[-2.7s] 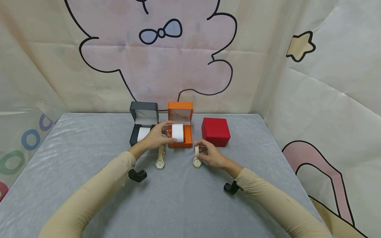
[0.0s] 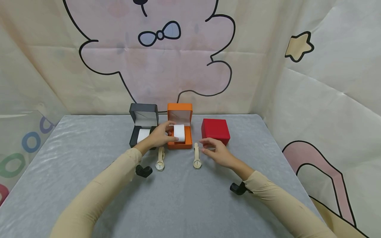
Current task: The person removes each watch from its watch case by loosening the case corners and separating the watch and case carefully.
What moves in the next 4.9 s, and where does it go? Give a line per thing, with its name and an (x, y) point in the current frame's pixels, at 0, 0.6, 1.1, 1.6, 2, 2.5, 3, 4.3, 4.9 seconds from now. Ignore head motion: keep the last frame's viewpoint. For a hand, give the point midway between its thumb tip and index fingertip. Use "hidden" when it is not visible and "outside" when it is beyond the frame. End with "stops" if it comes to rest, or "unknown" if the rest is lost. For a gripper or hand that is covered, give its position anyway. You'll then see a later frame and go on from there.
left hand: (180, 131) (181, 132) (181, 133) (182, 134) (181, 135) (182, 134) (184, 127) (208, 128) (212, 127)
right hand: (203, 147) (206, 149) (204, 150) (205, 151) (205, 151) (209, 149) (225, 144) (232, 141) (228, 139)

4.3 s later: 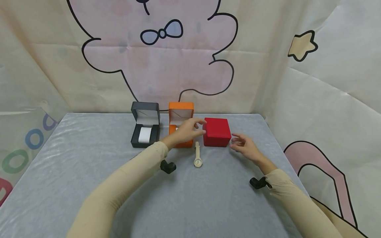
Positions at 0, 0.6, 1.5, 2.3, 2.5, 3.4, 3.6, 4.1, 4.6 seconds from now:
left hand: (209, 127) (214, 126) (215, 130) (215, 130) (216, 128) (216, 126) (216, 124) (216, 120) (216, 115)

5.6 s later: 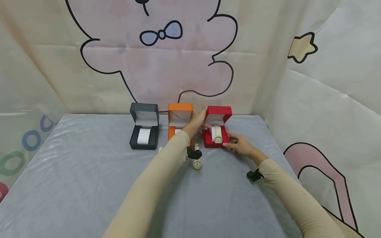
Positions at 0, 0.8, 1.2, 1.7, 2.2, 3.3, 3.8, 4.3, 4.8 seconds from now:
left hand: (209, 108) (211, 108) (210, 110) (211, 116) (212, 125) (219, 135) stops

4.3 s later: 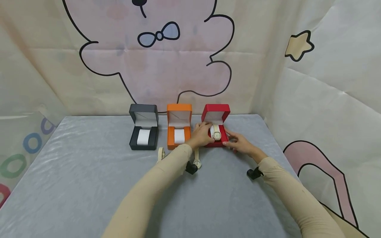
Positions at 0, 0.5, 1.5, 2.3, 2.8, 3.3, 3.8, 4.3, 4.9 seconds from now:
white watch cushion: (213, 132) (213, 132) (215, 130) (213, 129) (211, 135) (208, 137) (207, 140) (206, 146) (206, 153)
cream watch with square face: (217, 134) (217, 135) (219, 133) (218, 132) (215, 138) (213, 140) (213, 144) (212, 150) (212, 156)
left hand: (217, 132) (217, 133) (218, 129) (217, 129) (214, 134) (211, 137) (211, 141) (209, 146) (210, 153)
right hand: (227, 136) (227, 136) (227, 136) (227, 136) (226, 136) (231, 134) (224, 138) (214, 148) (209, 155)

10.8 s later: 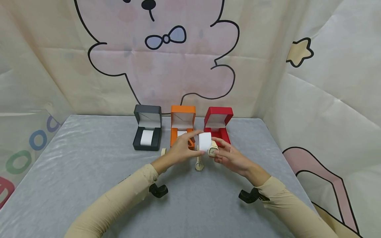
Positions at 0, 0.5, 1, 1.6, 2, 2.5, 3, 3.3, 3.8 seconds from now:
white watch cushion: (205, 141) (204, 141) (203, 141) (205, 144) (207, 144) (209, 143) (211, 142) (212, 142) (214, 140)
cream watch with square face: (213, 150) (212, 151) (215, 150) (220, 150) (223, 151) (227, 151) (234, 151) (237, 151) (241, 151)
left hand: (207, 143) (206, 142) (205, 141) (207, 144) (209, 144) (212, 143) (213, 142) (213, 141) (215, 140)
right hand: (215, 145) (214, 143) (217, 144) (221, 145) (224, 146) (229, 146) (236, 146) (240, 146) (244, 147)

